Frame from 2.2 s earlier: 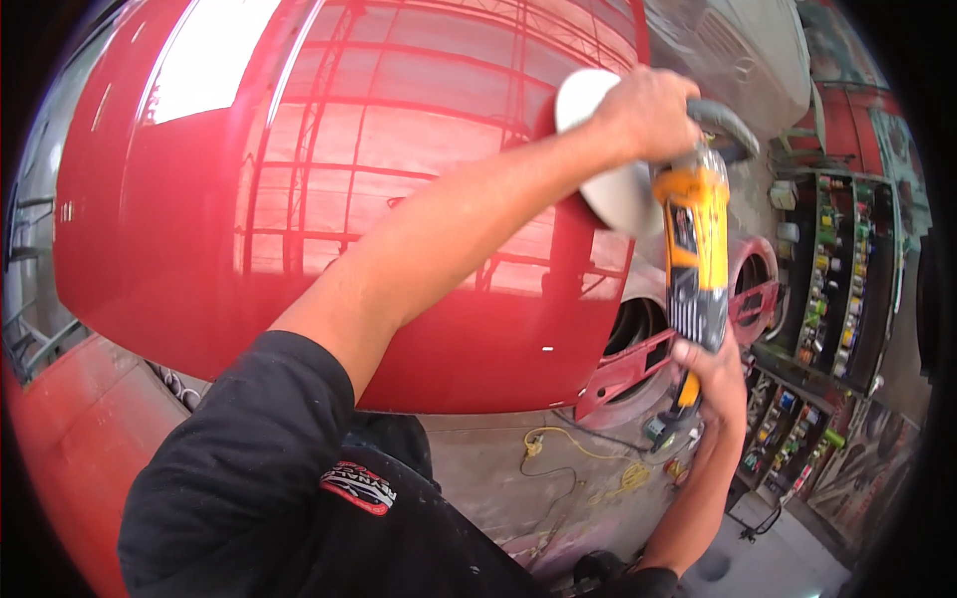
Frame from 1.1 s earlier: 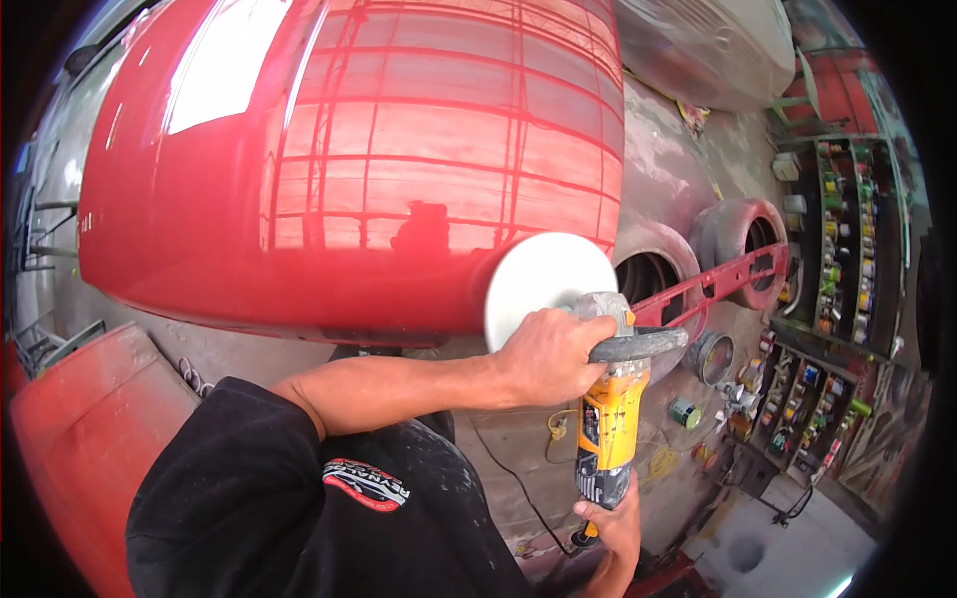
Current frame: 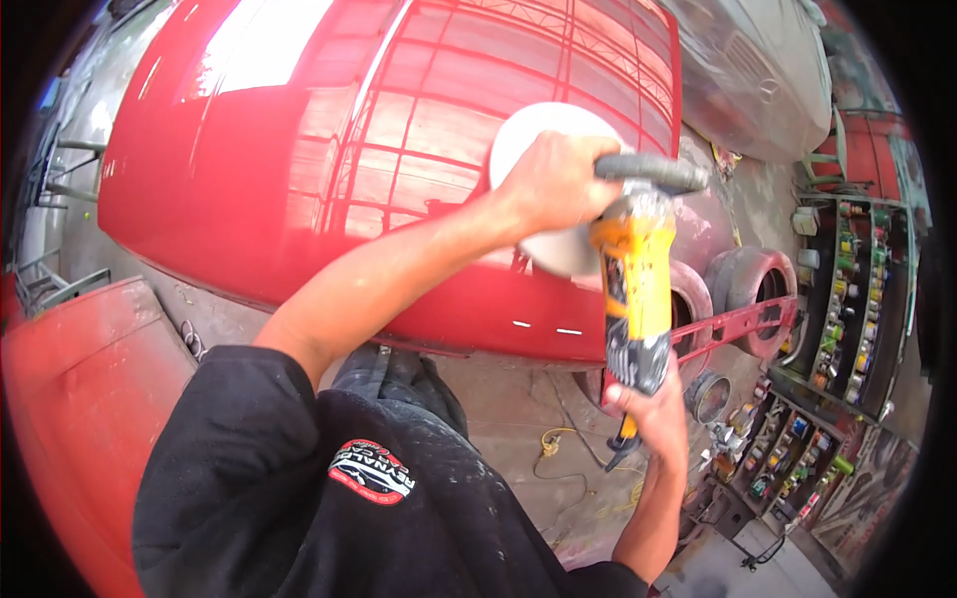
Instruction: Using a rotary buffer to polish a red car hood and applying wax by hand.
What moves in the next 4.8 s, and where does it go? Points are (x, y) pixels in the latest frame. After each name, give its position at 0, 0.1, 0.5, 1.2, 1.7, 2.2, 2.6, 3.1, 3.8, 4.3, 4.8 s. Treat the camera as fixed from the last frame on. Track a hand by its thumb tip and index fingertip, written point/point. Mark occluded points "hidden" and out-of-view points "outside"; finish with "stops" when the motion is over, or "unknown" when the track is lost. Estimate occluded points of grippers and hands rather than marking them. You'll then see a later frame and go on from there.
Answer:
yellow rotary buffer with white pad: (632, 254) (621, 267) (592, 310) (643, 213) (605, 248) (548, 262) (535, 209) (550, 159) (532, 137) (490, 178) (558, 376)
left hand: (612, 182)/(605, 168) (599, 213)/(592, 201) (570, 275)/(559, 264) (617, 113)/(620, 98) (570, 188)/(557, 173) (485, 233)/(453, 247) (462, 153)/(429, 168) (461, 63)/(453, 40) (439, 57)/(426, 45) (404, 131)/(393, 138) (534, 334)/(523, 329)
right hand: (605, 392)/(639, 344) (594, 416)/(630, 365) (568, 466)/(605, 417) (630, 346)/(653, 306) (595, 403)/(630, 343) (591, 434)/(621, 348) (578, 385)/(603, 300) (592, 321)/(607, 259) (582, 311)/(596, 244) (540, 360)/(572, 274) (512, 474)/(554, 432)

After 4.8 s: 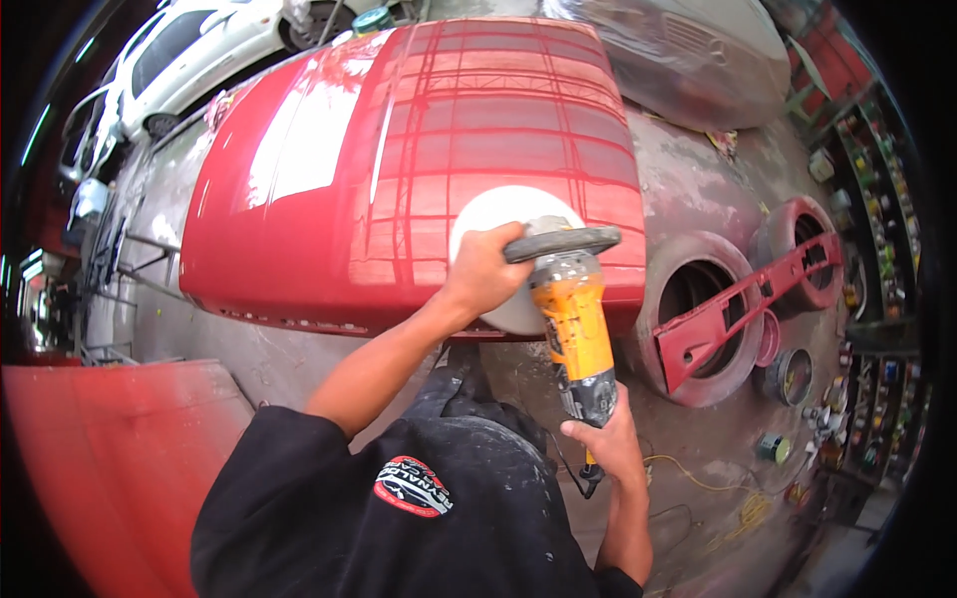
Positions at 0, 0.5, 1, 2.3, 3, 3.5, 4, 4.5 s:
yellow rotary buffer with white pad: (568, 299) (597, 311) (514, 325) (629, 161) (627, 164) (646, 307) (605, 226) (592, 140)
left hand: (526, 254)/(516, 253) (564, 262)/(558, 255) (463, 293)/(451, 296) (602, 114)/(603, 108) (605, 120)/(605, 115) (626, 260)/(623, 254) (575, 181)/(574, 176) (553, 101)/(547, 100)
right hand: (563, 427)/(597, 379) (575, 430)/(610, 390) (535, 445)/(568, 388) (651, 253)/(666, 232) (645, 255)/(660, 235) (624, 431)/(652, 401) (601, 351)/(634, 327) (609, 238)/(626, 215)

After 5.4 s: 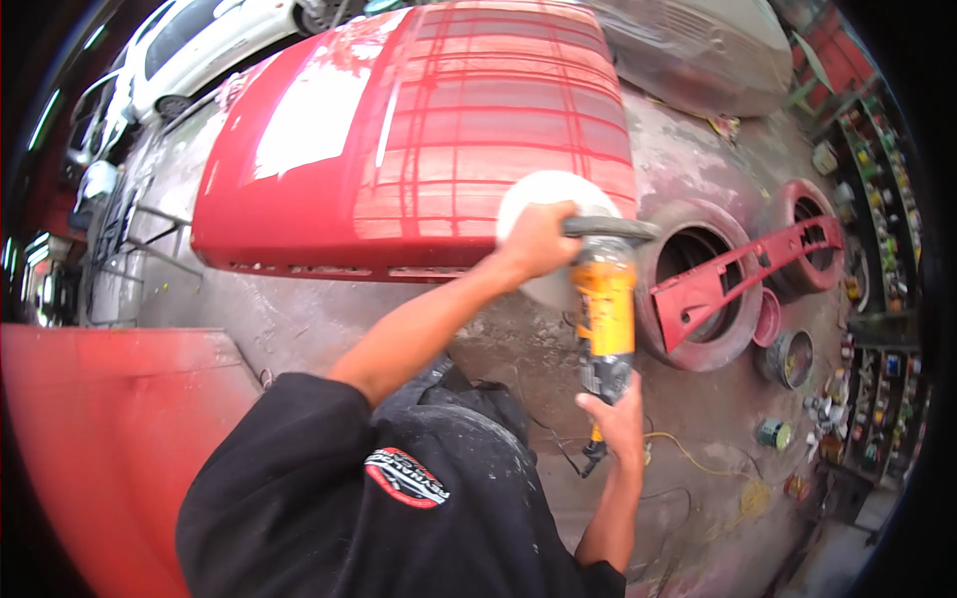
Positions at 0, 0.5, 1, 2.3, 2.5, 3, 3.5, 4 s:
yellow rotary buffer with white pad: (604, 287) (549, 282) (410, 276) (458, 272) (421, 260) (404, 208) (478, 287) (465, 253)
left hand: (575, 235)/(575, 224) (506, 242)/(501, 232) (351, 255)/(342, 262) (406, 238)/(397, 234) (363, 237)/(355, 233) (360, 174)/(355, 174) (432, 245)/(425, 240) (415, 207)/(410, 203)
right hand: (579, 399)/(609, 368) (544, 400)/(578, 358) (456, 387)/(485, 326) (484, 400)/(523, 350) (456, 395)/(499, 340) (428, 330)/(467, 285) (492, 423)/(537, 378) (465, 410)/(523, 365)

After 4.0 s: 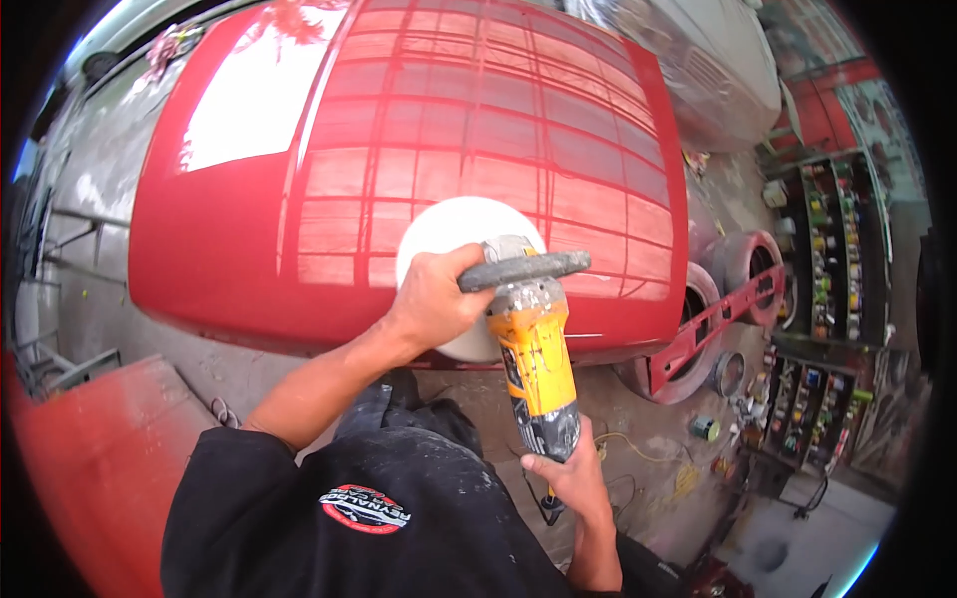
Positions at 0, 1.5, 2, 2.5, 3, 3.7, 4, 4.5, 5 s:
yellow rotary buffer with white pad: (528, 329) (526, 370) (529, 351) (576, 241) (573, 289) (562, 335) (559, 293) (552, 245) (613, 365)
left hand: (489, 285)/(480, 278) (506, 351)/(501, 333) (518, 306)/(518, 286) (581, 155)/(575, 138) (568, 226)/(561, 212) (548, 296)/(545, 283) (537, 238)/(533, 228) (537, 178)/(533, 175) (622, 320)/(626, 311)
right hand: (523, 457)/(560, 413) (499, 494)/(534, 456) (506, 474)/(532, 435) (569, 350)/(577, 323) (558, 403)/(573, 366) (538, 458)/(566, 423) (539, 412)/(568, 374) (525, 360)/(556, 328) (550, 451)/(577, 434)

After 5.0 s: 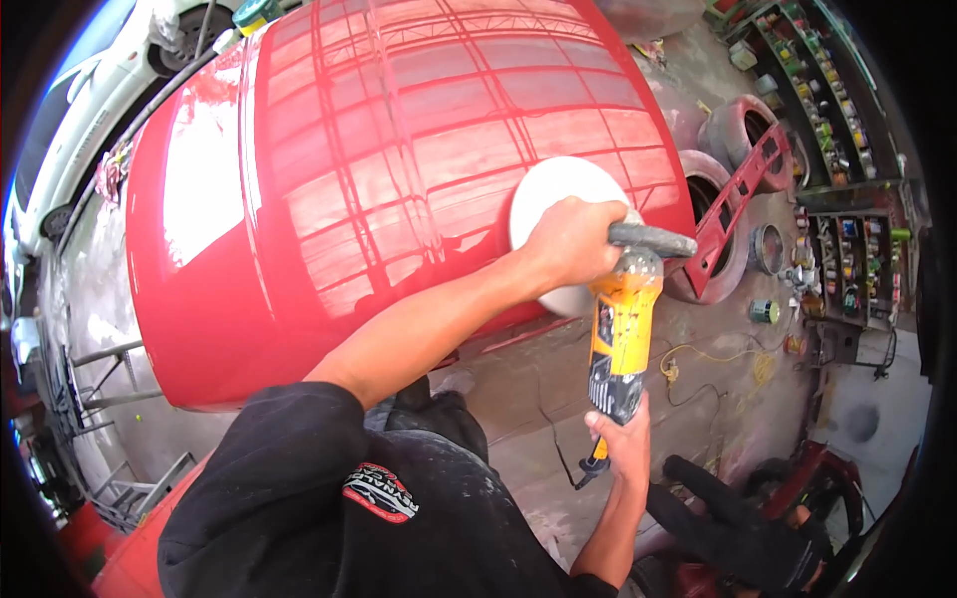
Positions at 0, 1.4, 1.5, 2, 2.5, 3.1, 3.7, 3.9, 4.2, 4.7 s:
yellow rotary buffer with white pad: (622, 299) (648, 324) (635, 347) (668, 317) (558, 365) (487, 287) (483, 280) (494, 355) (488, 353) (414, 245)
left hand: (609, 245)/(611, 232) (650, 287)/(655, 271) (639, 312)/(638, 296) (666, 274)/(669, 261) (511, 367)/(497, 357) (415, 264)/(392, 272) (414, 256)/(391, 268) (431, 349)/(413, 352) (431, 341)/(416, 338) (341, 206)/(337, 209)
right hand: (586, 418)/(614, 388) (597, 430)/(626, 401) (584, 450)/(616, 418) (632, 422)/(656, 393) (593, 481)/(621, 424) (572, 434)/(593, 361) (561, 410)/(575, 337) (561, 463)/(577, 393) (553, 465)/(569, 402) (484, 366)/(501, 306)

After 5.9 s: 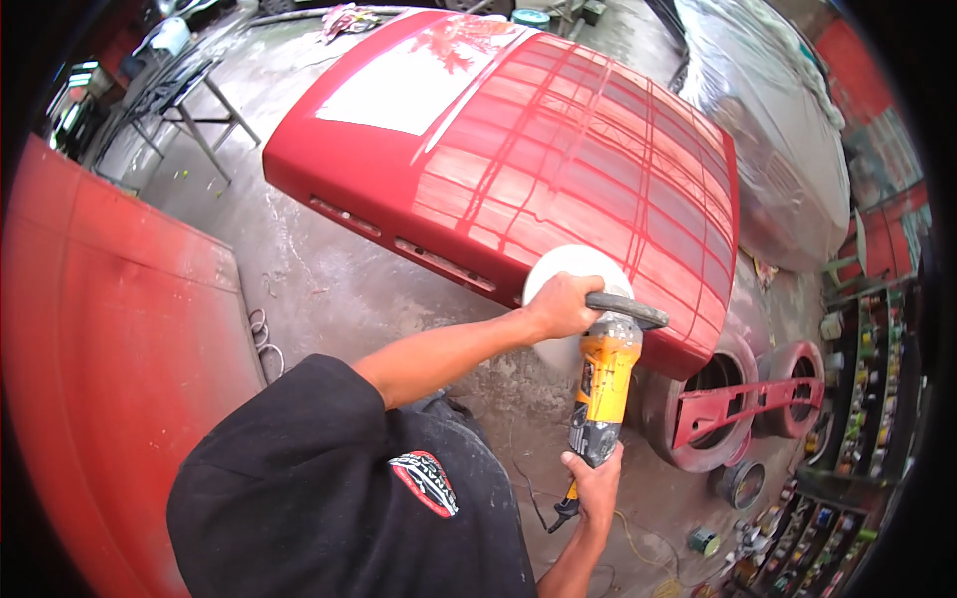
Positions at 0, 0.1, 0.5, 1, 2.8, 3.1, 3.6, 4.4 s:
yellow rotary buffer with white pad: (606, 359) (581, 343) (448, 305) (431, 314) (503, 415) (539, 470) (543, 472) (481, 464)
left hand: (595, 304)/(591, 296) (565, 292)/(562, 283) (416, 270)/(403, 271) (397, 293)/(379, 292) (497, 410)/(483, 398) (522, 464)/(507, 456) (532, 469)/(517, 459) (478, 454)/(467, 453)
right hand: (562, 457)/(593, 436) (546, 448)/(578, 424) (455, 400)/(489, 370) (432, 414)/(477, 371) outside/(799, 560) (801, 582)/(828, 535) (713, 484)/(716, 477) (645, 517)/(648, 516)

